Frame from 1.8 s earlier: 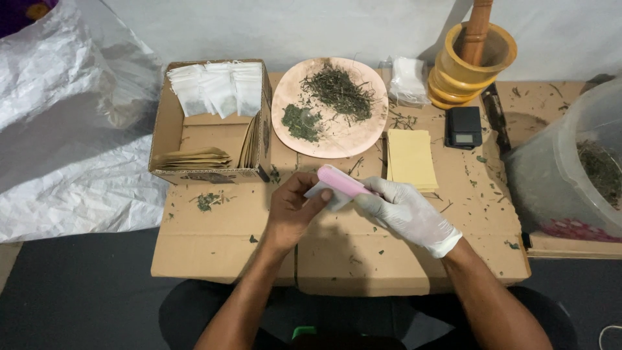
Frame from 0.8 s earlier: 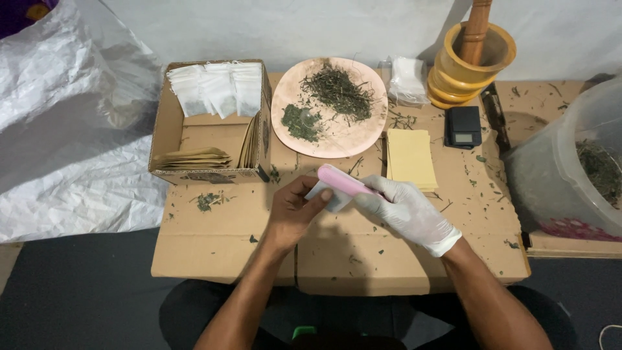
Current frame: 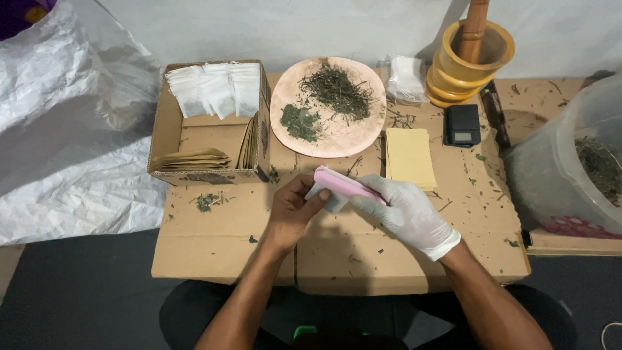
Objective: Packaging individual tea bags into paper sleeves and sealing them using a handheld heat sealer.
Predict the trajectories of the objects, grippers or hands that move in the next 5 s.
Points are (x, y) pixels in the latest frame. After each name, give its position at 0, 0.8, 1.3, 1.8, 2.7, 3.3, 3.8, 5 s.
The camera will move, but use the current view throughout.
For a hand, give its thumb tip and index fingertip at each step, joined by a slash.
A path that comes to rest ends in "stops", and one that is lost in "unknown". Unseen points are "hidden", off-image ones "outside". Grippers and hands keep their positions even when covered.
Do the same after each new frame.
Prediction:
left hand: (328, 191)/(329, 186) (332, 193)/(333, 188) (333, 193)/(333, 186) (332, 194)/(332, 186) (335, 195)/(332, 186) (331, 194)/(334, 185) (334, 195)/(330, 184) (339, 199)/(338, 195)
right hand: (352, 204)/(354, 188) (352, 208)/(355, 188) (351, 208)/(356, 187) (351, 212)/(355, 186) (352, 213)/(354, 189) (357, 209)/(357, 185) (353, 209)/(353, 185) (351, 204)/(354, 208)

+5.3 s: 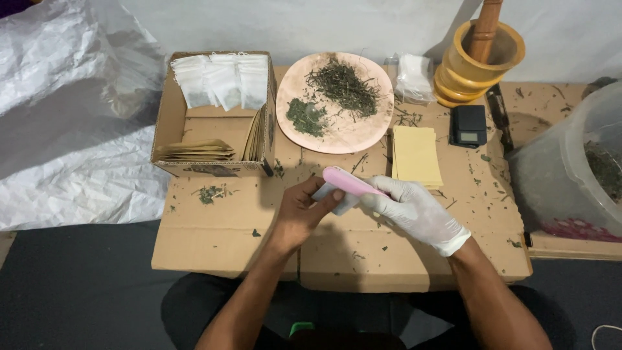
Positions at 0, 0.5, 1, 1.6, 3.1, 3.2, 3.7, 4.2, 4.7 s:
pink handheld heat sealer: (363, 189) (369, 191) (468, 184) (472, 192) (475, 198) stops
white tea bag: (337, 198) (341, 200) (322, 179) (314, 176) (315, 174) (313, 173) (318, 174) (352, 203) (355, 212)
tan paper sleeve: (417, 155) (417, 155) (417, 155) (417, 155) (417, 155) (417, 155) (419, 165) (389, 188) (355, 212)
left hand: (344, 194)/(344, 193) (349, 194)/(349, 197) (318, 185)/(319, 175) (314, 182)/(312, 168) (317, 176)/(313, 171) (316, 175)/(312, 171) (319, 178)/(316, 175) (350, 213)/(346, 207) (350, 221)/(351, 210)
right hand: (355, 202)/(359, 207) (365, 209)/(362, 200) (458, 201)/(471, 168) (462, 199)/(481, 195) (417, 194)/(415, 151) (418, 195)/(415, 153) (436, 197)/(426, 162) (418, 188)/(419, 135) (380, 198)/(376, 149)

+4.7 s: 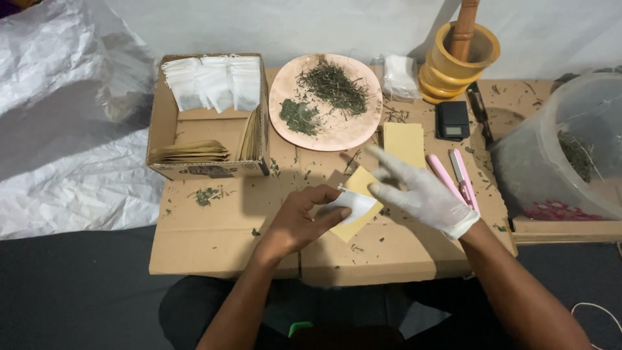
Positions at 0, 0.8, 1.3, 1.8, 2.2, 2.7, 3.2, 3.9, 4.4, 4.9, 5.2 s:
white tea bag: (351, 205) (341, 209) (352, 195) (365, 156) (365, 185) (378, 215) (365, 226) hidden hidden hidden hidden
tan paper sleeve: (354, 203) (342, 207) (338, 201) (334, 192) (345, 169) (342, 183) (348, 202) (344, 195) (342, 203) (350, 212) (348, 213)
left hand: (346, 215)/(346, 204) (344, 214)/(342, 204) (337, 207)/(334, 197) (293, 169)/(310, 172) (282, 163)/(298, 159) (341, 189)/(333, 188) (348, 200)/(343, 200) (340, 200)/(336, 202) (369, 231)/(356, 177) (367, 234)/(368, 187) (366, 235)/(363, 194)
right hand: (374, 191)/(368, 145) (351, 201)/(334, 155) (372, 197)/(364, 200) (366, 191)/(359, 161) (370, 176)/(377, 181) (361, 196)/(386, 200) (350, 218)/(371, 217) (348, 200)/(360, 200) (355, 203)/(359, 202) (357, 217)/(359, 214) (353, 223)/(357, 215)

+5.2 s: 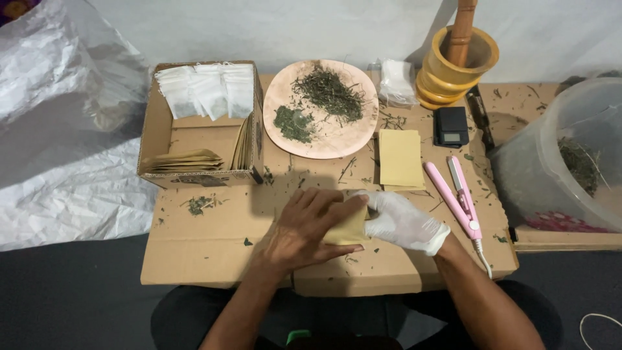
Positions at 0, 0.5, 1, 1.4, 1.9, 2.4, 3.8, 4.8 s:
white tea bag: hidden hidden (352, 195) (397, 170) (378, 197) (367, 189) (356, 185) (341, 194)
tan paper sleeve: (343, 225) (349, 231) (348, 231) (332, 208) (336, 213) (336, 211) (330, 202) (325, 201)
left hand: (361, 247)/(358, 205) (365, 252)/(368, 203) (366, 249)/(365, 206) (351, 228)/(334, 182) (362, 240)/(345, 181) (359, 240)/(338, 176) (356, 230)/(327, 166) (349, 206)/(328, 174)
right hand: (348, 234)/(353, 225) (354, 215)/(351, 206) (364, 219)/(347, 192) (408, 180)/(403, 162) (380, 192)/(371, 180) (372, 192)/(364, 182) (365, 190)/(355, 180) (344, 206)/(338, 192)

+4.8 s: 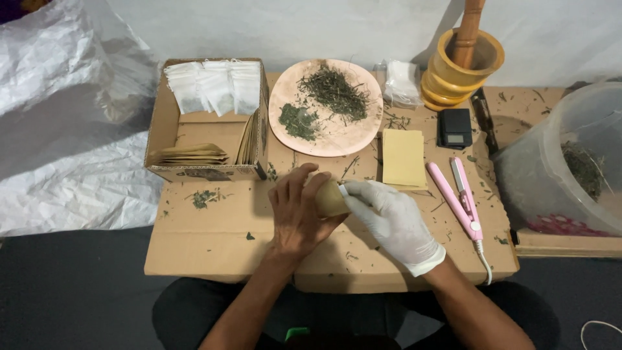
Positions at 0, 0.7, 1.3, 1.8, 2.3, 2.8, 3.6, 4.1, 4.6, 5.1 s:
tan paper sleeve: (328, 198) (340, 167) (297, 194) (300, 198) (306, 197) (349, 199) (341, 202) (347, 206) (339, 222) (340, 229)
left hand: (351, 204)/(331, 171) (284, 164)/(288, 182) (269, 174)/(280, 154) (277, 176)/(285, 155) (284, 176)/(312, 164) (335, 225)/(337, 198) (339, 224)/(340, 225) (340, 234)/(340, 226) (331, 214)/(333, 215) (332, 210)/(322, 222)
right hand: (347, 203)/(341, 189) (369, 194)/(366, 187) (310, 227)/(310, 219) (331, 231)/(312, 207) (332, 225)/(322, 211) (375, 210)/(366, 211) (365, 201)/(364, 175) (348, 211)/(358, 208) (342, 233)/(356, 231) (343, 213)/(349, 221)

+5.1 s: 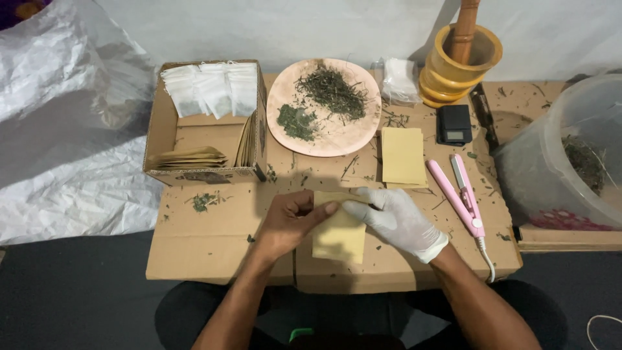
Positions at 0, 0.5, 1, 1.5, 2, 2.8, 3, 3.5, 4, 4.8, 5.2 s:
pink handheld heat sealer: (462, 196) (462, 196) (462, 196) (462, 196) (462, 196) (462, 196) (462, 196) (467, 194) (457, 220) (384, 217) (382, 214)
tan paper sleeve: (339, 227) (336, 231) (342, 204) (340, 207) (335, 213) (329, 215) (335, 206) (326, 202) (336, 207) (352, 222) (353, 223)
left hand: (330, 208)/(321, 220) (325, 199)/(330, 203) (331, 204)/(333, 208) (331, 197)/(331, 205) (328, 194)/(327, 201) (322, 197)/(325, 195) (328, 202)/(328, 206) (323, 197)/(323, 200) (331, 209)/(326, 214) (346, 219)/(345, 219) (347, 220)/(346, 219)
right hand: (342, 211)/(348, 218) (343, 207)/(346, 211) (357, 194)/(363, 191) (339, 210)/(357, 209) (340, 202)/(344, 216) (336, 204)/(350, 217) (359, 203)/(373, 197) (444, 203)/(474, 198) (450, 238)/(444, 206) (370, 233)/(368, 195) (370, 230)/(367, 201)

